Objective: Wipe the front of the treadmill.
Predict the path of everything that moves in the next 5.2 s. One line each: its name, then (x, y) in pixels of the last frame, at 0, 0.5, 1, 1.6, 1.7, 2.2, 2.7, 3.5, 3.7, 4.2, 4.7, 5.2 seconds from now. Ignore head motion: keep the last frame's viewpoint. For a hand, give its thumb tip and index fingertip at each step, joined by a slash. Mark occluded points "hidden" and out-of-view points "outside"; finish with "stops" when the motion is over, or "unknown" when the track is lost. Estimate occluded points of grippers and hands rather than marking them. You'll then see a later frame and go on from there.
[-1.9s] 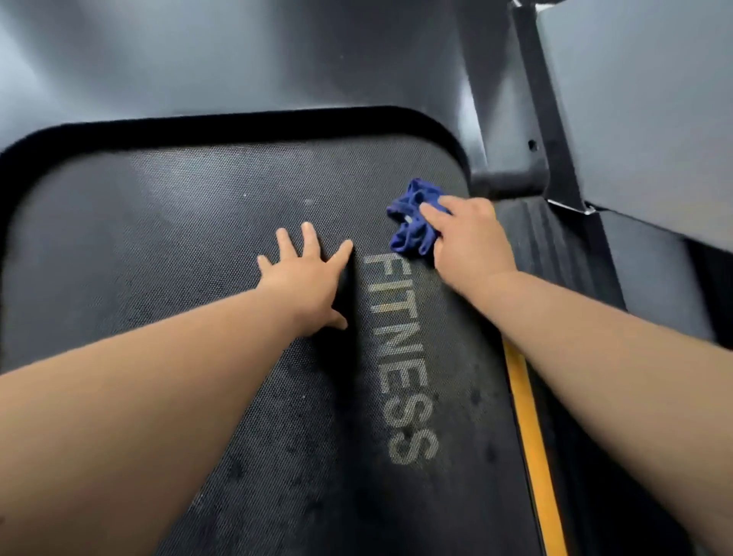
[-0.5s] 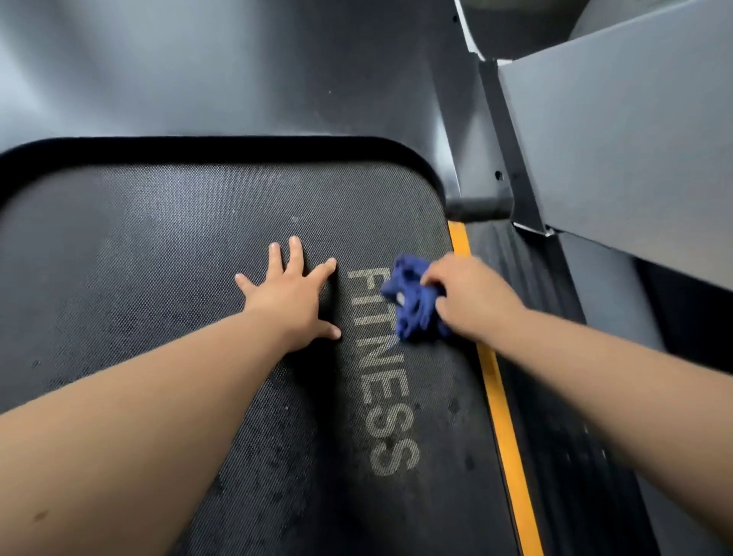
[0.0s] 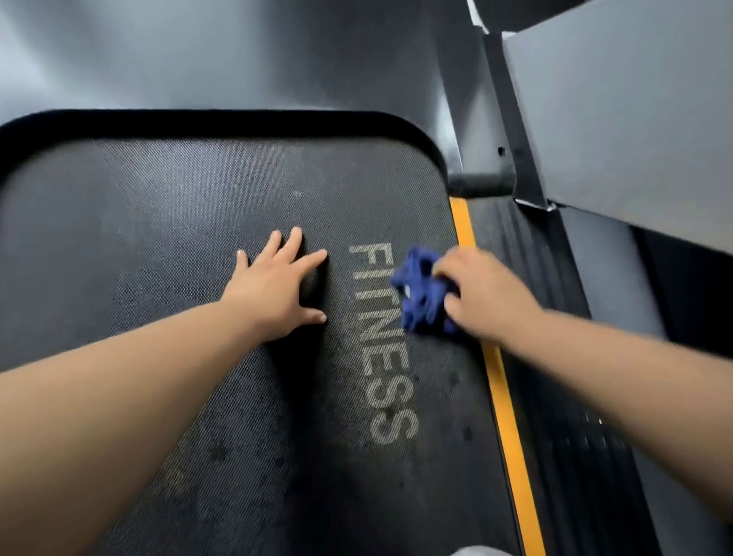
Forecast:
blue cleaning cloth: (426, 290) (417, 239) (399, 228) (376, 253) (353, 295) (369, 302) (361, 287) (370, 309) (371, 251) (314, 238) (266, 205) (257, 212)
left hand: (328, 316)/(325, 243) (321, 321)/(321, 251) (298, 345)/(300, 265) (291, 343)/(301, 262) (287, 346)/(300, 264) (384, 348)/(386, 323) (367, 326)/(370, 307) (365, 341)/(385, 324) (381, 270)/(388, 264) (320, 265)/(336, 250) (277, 226)/(288, 214) (256, 233)/(277, 217)
right hand: (451, 296)/(434, 278) (433, 246)/(414, 234) (410, 238)/(395, 225) (386, 273)/(376, 262) (369, 317)/(350, 308) (428, 321)/(419, 291) (427, 312)/(418, 275) (445, 311)/(427, 268) (444, 309)/(427, 268) (425, 302)/(421, 271) (364, 295)/(353, 262) (339, 286)/(333, 256)

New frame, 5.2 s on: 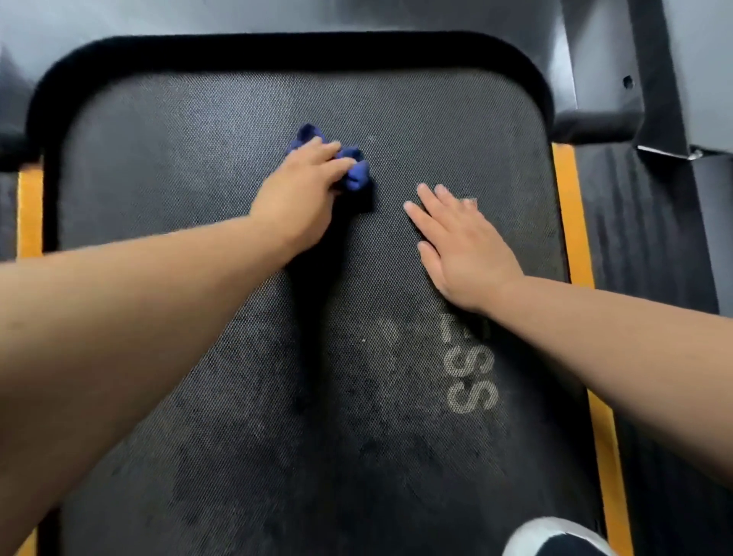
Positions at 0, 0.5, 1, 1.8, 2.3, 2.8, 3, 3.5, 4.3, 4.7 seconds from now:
blue cleaning cloth: (330, 159) (319, 188) (298, 236) (235, 204) (245, 179) (215, 188) (237, 319) (209, 325) (173, 313) (163, 337)
left hand: (330, 183)/(351, 166) (313, 213)/(341, 191) (285, 262)/(321, 253) (227, 224)/(252, 198) (245, 205)/(262, 178) (216, 217)/(240, 194) (200, 345)/(248, 326) (155, 344)/(190, 285) (44, 306)/(30, 255) (33, 322)/(5, 263)
right hand: (419, 246)/(409, 211) (415, 239)/(406, 199) (387, 269)/(372, 222) (377, 279)/(363, 232) (378, 273)/(364, 226) (347, 266)/(328, 221) (317, 264)/(298, 218) (242, 284)/(238, 245) (193, 312)/(164, 307) (182, 350)/(157, 348)

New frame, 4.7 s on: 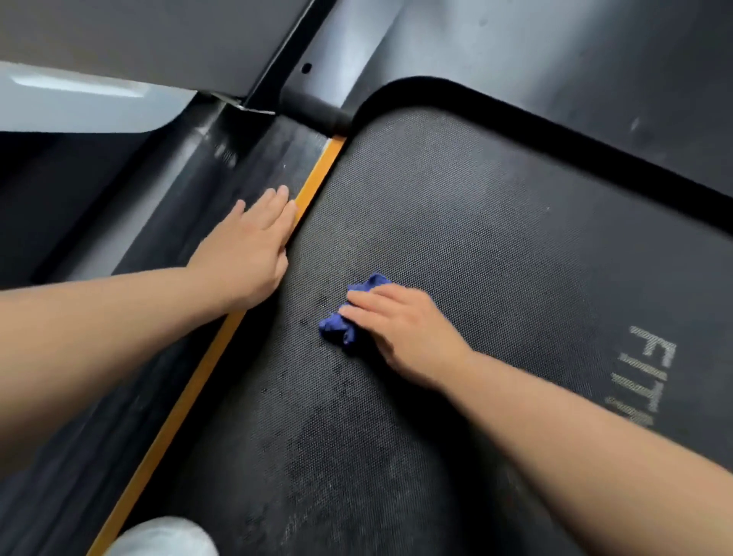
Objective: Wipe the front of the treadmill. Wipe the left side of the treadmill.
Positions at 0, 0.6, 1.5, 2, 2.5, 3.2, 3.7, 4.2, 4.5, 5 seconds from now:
blue cleaning cloth: (356, 311) (340, 296) (354, 268) (344, 261) (343, 277) (345, 229) (349, 198) (365, 156) (314, 215) (307, 233)
left hand: (281, 248)/(289, 197) (245, 289)/(243, 235) (248, 290)/(244, 238) (246, 289)/(244, 239) (245, 290)/(243, 238) (251, 288)/(245, 238) (251, 288)/(248, 237) (241, 293)/(246, 237) stops
right hand: (367, 329)/(344, 316) (360, 297)/(341, 296) (379, 289)/(373, 230) (344, 306)/(345, 277) (356, 295)/(349, 288) (354, 224)/(349, 219) (361, 187)/(357, 184) (374, 145)/(364, 140) (318, 215)/(310, 209) (320, 226)/(310, 219)

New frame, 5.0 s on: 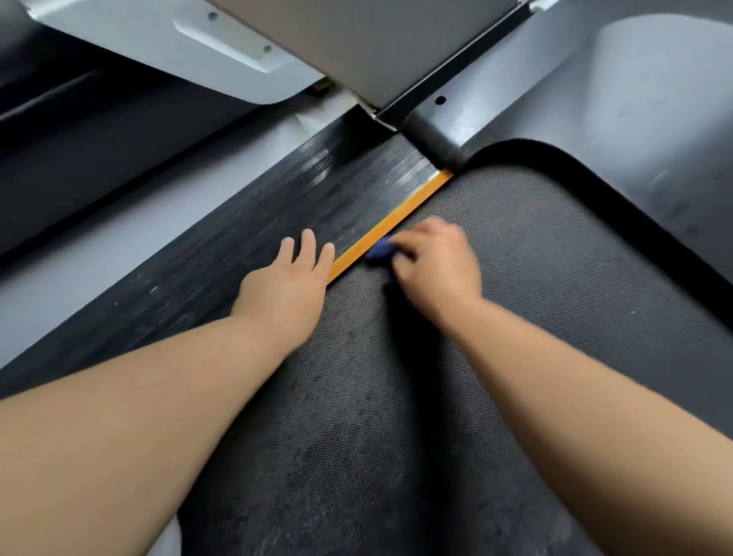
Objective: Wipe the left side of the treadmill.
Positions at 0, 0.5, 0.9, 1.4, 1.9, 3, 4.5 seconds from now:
blue cleaning cloth: (385, 250) (368, 270) (338, 303) (361, 281) (359, 280) (295, 335) (346, 288)
left hand: (306, 285)/(329, 232) (303, 283)/(328, 231) (310, 283)/(327, 231) (310, 279)/(330, 230) (301, 298)/(322, 242) (246, 343)/(293, 278) (248, 346)/(295, 280)
right hand: (401, 248)/(392, 238) (387, 271)/(380, 259) (350, 306)/(344, 295) (369, 290)/(362, 278) (369, 296)/(370, 281) (305, 353)/(306, 328) (355, 296)/(351, 280)

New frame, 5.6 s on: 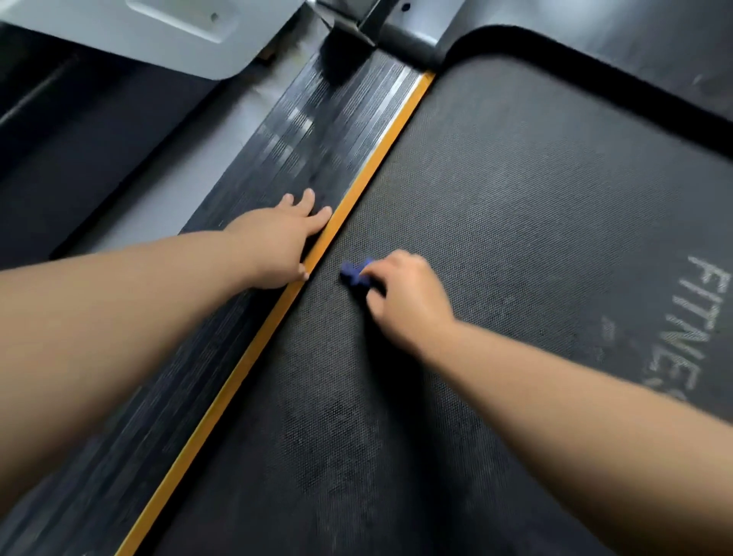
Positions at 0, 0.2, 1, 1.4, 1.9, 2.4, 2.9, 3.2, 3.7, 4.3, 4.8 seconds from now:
blue cleaning cloth: (359, 274) (368, 281) (421, 302) (452, 296) (469, 305) (476, 342) (496, 366) (634, 361) (616, 316) (609, 334) (609, 332)
left hand: (310, 269)/(331, 199) (309, 271)/(331, 200) (381, 304)/(397, 251) (392, 331)/(392, 256) (439, 331)/(455, 251) (428, 342)/(470, 270) (426, 340)/(470, 270) (461, 350)/(499, 264) (492, 367)/(545, 292) stops
right hand: (373, 286)/(365, 276) (385, 283)/(377, 274) (431, 324)/(421, 314) (473, 310)/(462, 305) (485, 326)/(474, 314) (481, 365)/(474, 352) (505, 393)/(492, 381) (642, 380)/(633, 365) (629, 342)/(620, 322) (617, 355)/(606, 338) (611, 353)/(605, 332)

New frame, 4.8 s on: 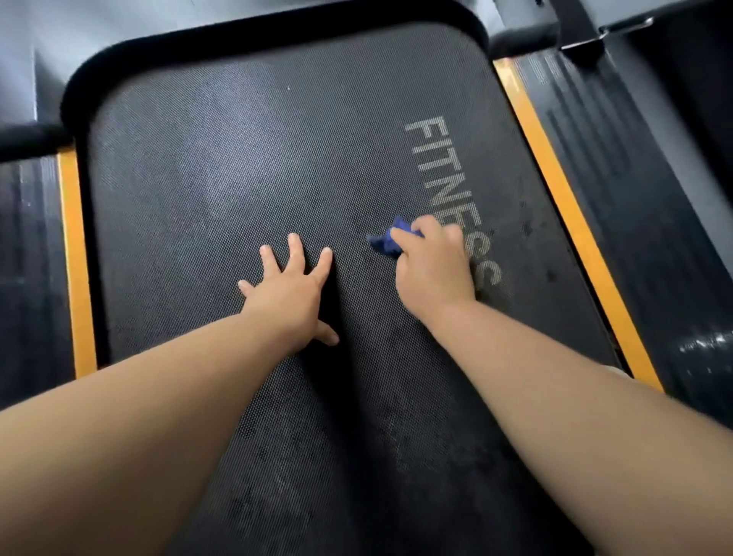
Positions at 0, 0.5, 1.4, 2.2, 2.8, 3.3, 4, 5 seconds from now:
blue cleaning cloth: (392, 237) (430, 263) (572, 266) (527, 285) (503, 321) (418, 268) (412, 219) (434, 220)
left hand: (338, 343)/(330, 246) (340, 345)/(329, 247) (547, 255)/(513, 208) (473, 248)/(499, 195) (484, 304)/(468, 304) (423, 320)/(404, 293) (433, 219)/(431, 208) (447, 216)/(453, 198)
right hand: (404, 253)/(393, 238) (431, 277)/(459, 194) (610, 218)/(581, 204) (602, 242)/(588, 201) (545, 263)/(540, 286) (578, 275)/(568, 240) (586, 321)/(591, 257) (601, 299)/(601, 244)

